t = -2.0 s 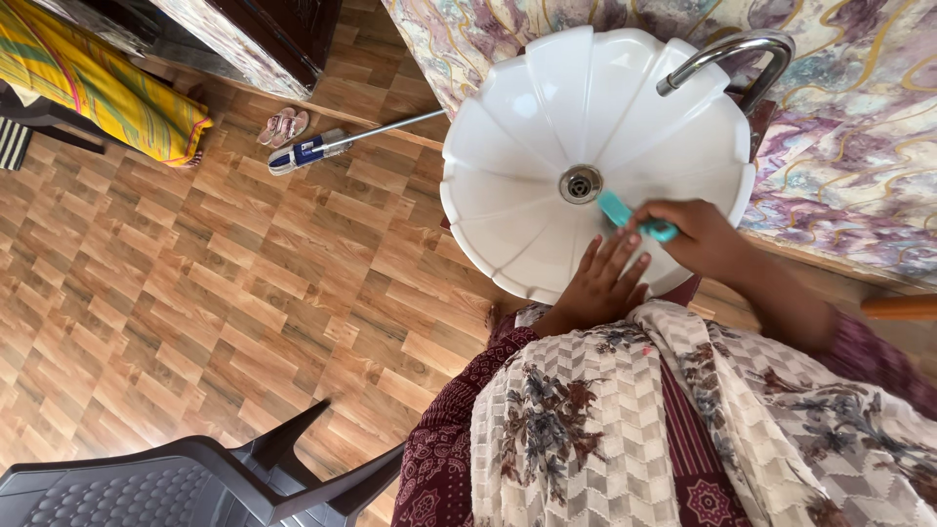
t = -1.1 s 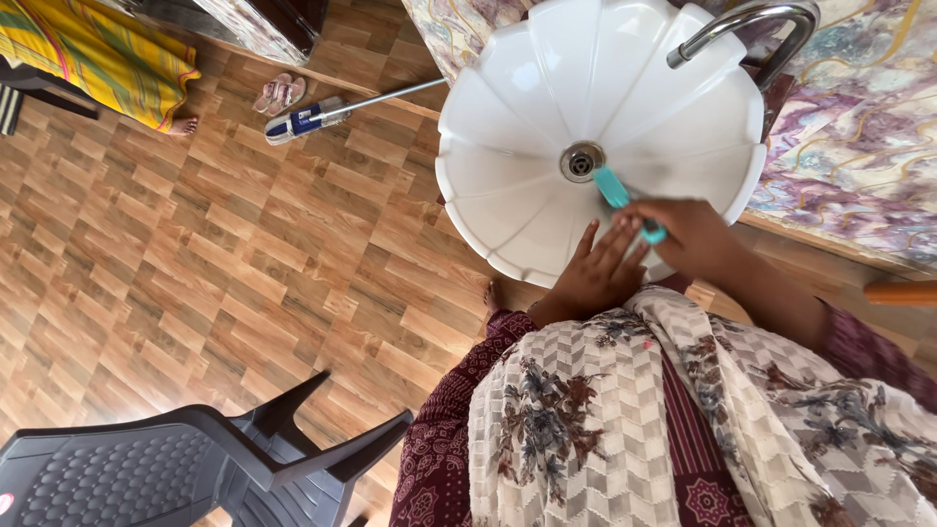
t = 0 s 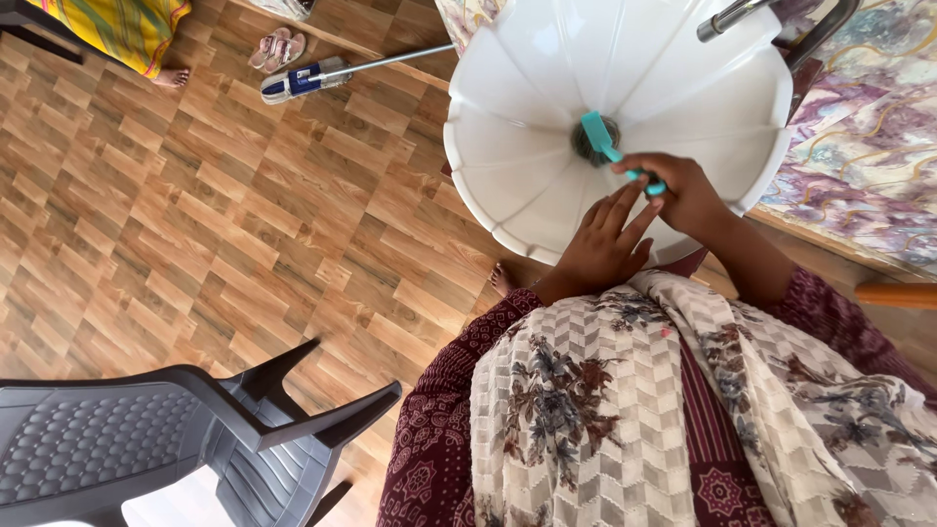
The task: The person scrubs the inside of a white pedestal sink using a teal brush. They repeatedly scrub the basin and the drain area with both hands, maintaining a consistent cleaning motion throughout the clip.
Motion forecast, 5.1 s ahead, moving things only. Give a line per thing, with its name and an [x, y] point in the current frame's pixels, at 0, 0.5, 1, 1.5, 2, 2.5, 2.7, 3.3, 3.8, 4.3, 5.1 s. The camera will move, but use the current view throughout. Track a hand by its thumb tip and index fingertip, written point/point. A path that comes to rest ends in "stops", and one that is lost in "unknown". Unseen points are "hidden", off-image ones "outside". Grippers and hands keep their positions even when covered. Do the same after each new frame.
teal scrub brush: [618, 157] [629, 149] [634, 164] [648, 173] [681, 170] [704, 160] [677, 174] [704, 147] [684, 177] [696, 127] [656, 120]
left hand: [650, 245]/[656, 202] [656, 242]/[665, 201] [671, 256]/[671, 205] [703, 286]/[702, 230] [691, 292]/[698, 240] [689, 277]/[704, 218] [679, 269]/[694, 212] [679, 259]/[689, 200] [680, 267]/[684, 201] [670, 274]/[677, 206] [665, 214]/[669, 138]
right hand: [641, 192]/[623, 170] [657, 181]/[635, 160] [672, 195]/[642, 170] [680, 202]/[663, 179] [695, 226]/[680, 194] [719, 212]/[706, 184] [709, 209]/[694, 186] [721, 200]/[702, 181] [690, 228]/[704, 203] [694, 194]/[703, 168] [677, 160]/[677, 140]

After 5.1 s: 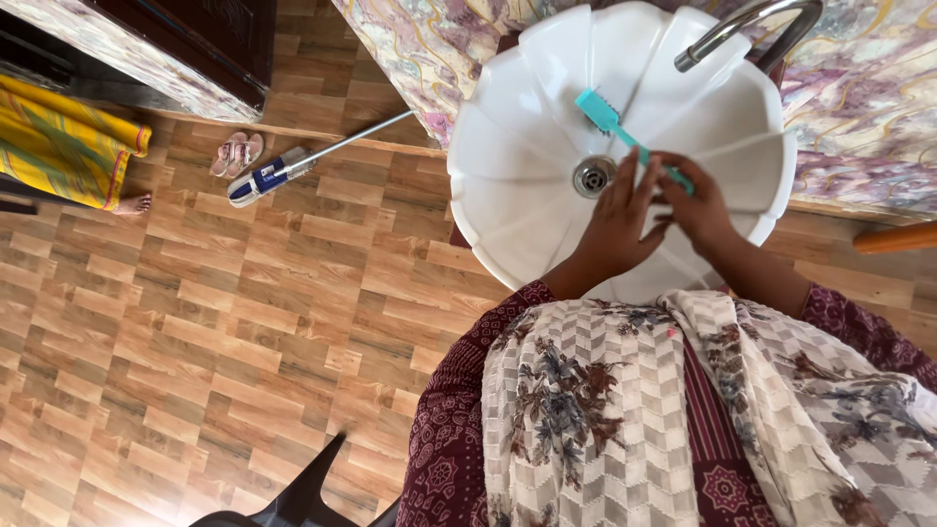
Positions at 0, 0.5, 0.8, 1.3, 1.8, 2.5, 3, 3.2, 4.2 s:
teal scrub brush: [634, 143] [623, 158] [620, 79] [630, 143] [618, 134] [607, 201] [557, 122] [579, 152] [559, 143]
left hand: [665, 228]/[654, 159] [639, 191]/[648, 162] [625, 131]/[638, 89] [642, 185]/[645, 156] [635, 180]/[636, 153] [622, 219]/[617, 209] [578, 163]/[577, 133] [594, 186]/[593, 164] [577, 172]/[576, 156]
right hand: [663, 177]/[658, 158] [642, 208]/[649, 177] [640, 128]/[646, 107] [667, 201]/[658, 181] [658, 190]/[647, 173] [644, 232]/[637, 224] [603, 171]/[585, 147] [620, 194]/[601, 170] [608, 186]/[585, 160]

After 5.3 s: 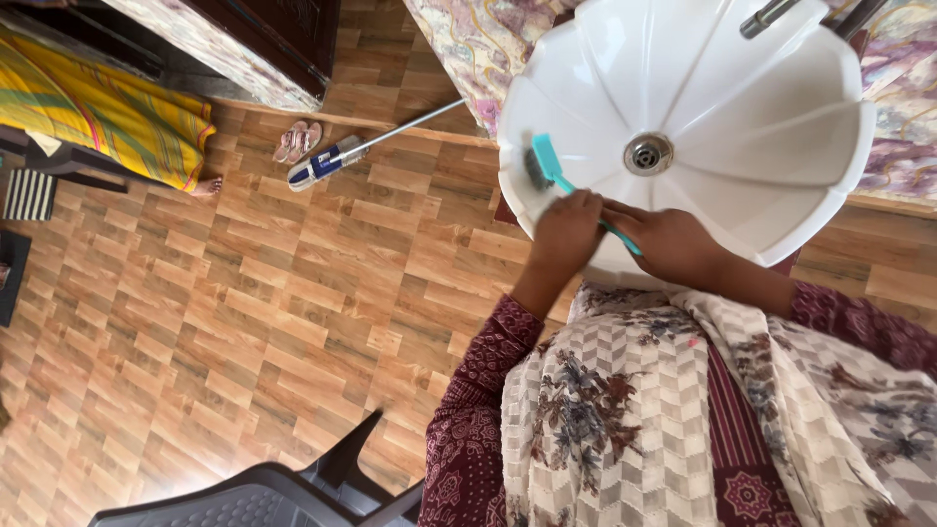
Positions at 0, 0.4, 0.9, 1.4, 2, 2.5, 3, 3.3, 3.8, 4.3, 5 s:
teal scrub brush: [581, 198] [589, 212] [588, 215] [596, 203] [596, 197] [589, 204] [603, 220] [624, 198] [618, 201] [613, 231] [636, 224]
left hand: [610, 227]/[600, 204] [622, 239]/[611, 216] [618, 242]/[606, 213] [636, 250]/[595, 189] [636, 260]/[629, 193] [637, 259]/[634, 196] [646, 258]/[649, 206] [650, 263]/[649, 205] [652, 271]/[661, 234] [658, 279]/[660, 240] [668, 300]/[670, 258]
right hand: [636, 244]/[613, 219] [643, 257]/[617, 227] [639, 251]/[608, 226] [643, 242]/[616, 209] [637, 238]/[625, 215] [637, 245]/[634, 223] [649, 244]/[644, 227] [657, 238]/[653, 220] [666, 241]/[647, 221] [662, 252]/[646, 230] [682, 266]/[650, 236]

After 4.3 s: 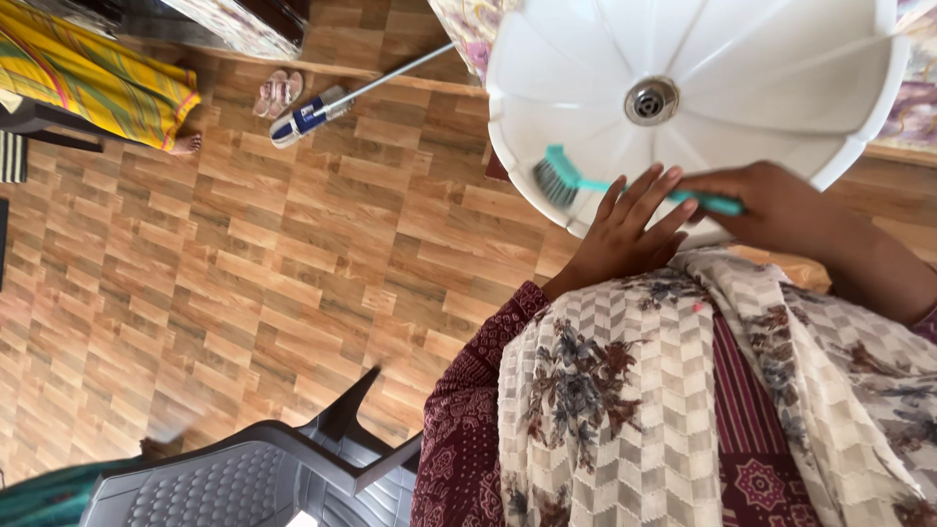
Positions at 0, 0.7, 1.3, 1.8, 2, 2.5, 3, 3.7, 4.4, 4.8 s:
teal scrub brush: [637, 190] [662, 182] [654, 182] [654, 180] [633, 209] [658, 173] [705, 206] [637, 153] [638, 140] [644, 121]
left hand: [683, 242]/[690, 199] [691, 264]/[699, 219] [691, 265]/[694, 211] [710, 243]/[714, 203] [717, 234]/[722, 196] [726, 245]/[718, 201] [743, 230]/[737, 199] [672, 169]/[659, 151] [681, 149]/[671, 130] [692, 123]/[685, 108]
right hand: [690, 212]/[673, 189] [710, 228]/[676, 195] [698, 219]/[676, 190] [713, 209]/[694, 186] [705, 212]/[683, 189] [718, 198]/[677, 172] [755, 220]/[748, 193] [688, 163]/[687, 153] [695, 136]/[677, 136] [702, 120]/[693, 115]

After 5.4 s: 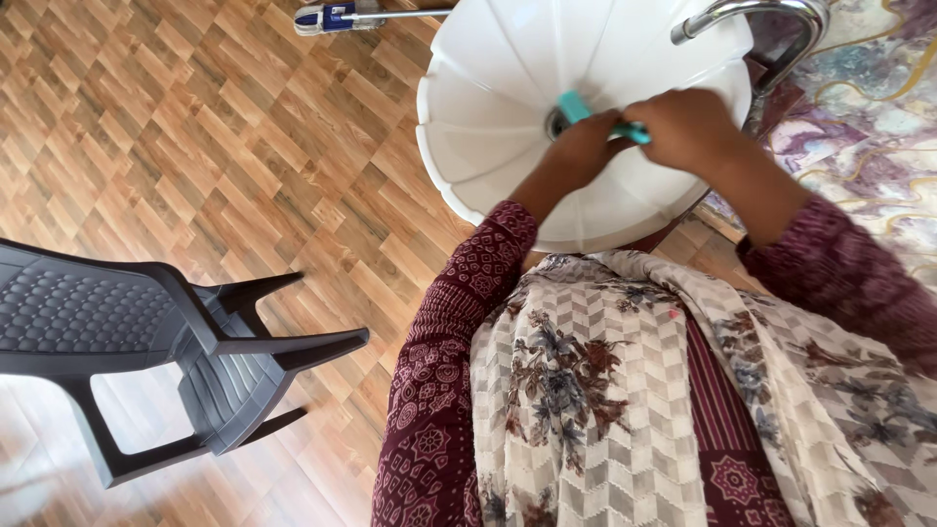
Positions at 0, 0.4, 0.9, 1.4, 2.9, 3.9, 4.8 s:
teal scrub brush: [603, 123] [646, 179] [632, 197] [612, 169] [614, 187] [642, 166] [651, 163]
left hand: [638, 141]/[637, 130] [659, 190]/[650, 175] [651, 215]/[639, 194] [618, 197]/[623, 178] [616, 216]/[641, 168] stops
right hand: [647, 143]/[636, 127] [679, 182]/[678, 173] [667, 214]/[664, 199] [620, 229]/[630, 188] [615, 242]/[617, 206] [626, 234]/[623, 200] [628, 229]/[624, 195]

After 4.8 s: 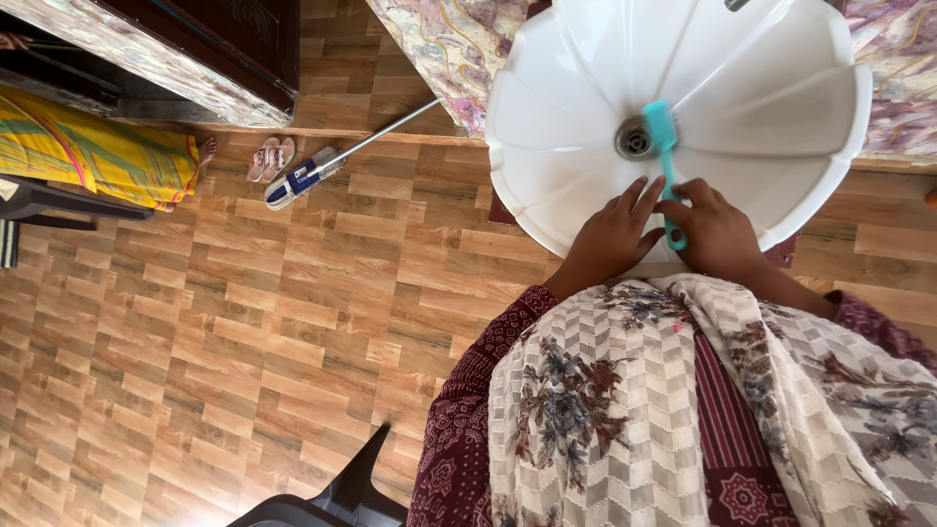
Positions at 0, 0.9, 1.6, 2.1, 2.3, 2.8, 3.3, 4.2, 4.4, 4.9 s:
teal scrub brush: [668, 174] [650, 189] [615, 189] [615, 194] [611, 189] [615, 207] [612, 214] [602, 181] [613, 172] [641, 158]
left hand: [662, 233]/[659, 178] [662, 229]/[655, 185] [641, 210]/[635, 181] [632, 207]/[632, 182] [625, 208]/[625, 182] [643, 217]/[637, 204] [654, 216]/[637, 219] [636, 221]/[642, 179] [642, 220]/[644, 174] [645, 222]/[645, 173]
right hand: [676, 241]/[656, 213] [678, 234]/[661, 208] [669, 226]/[662, 205] [675, 222]/[659, 195] [670, 226]/[650, 197] [673, 232]/[650, 210] [665, 252]/[648, 226] [659, 220]/[648, 193] [665, 217]/[652, 187] [662, 219]/[659, 194]

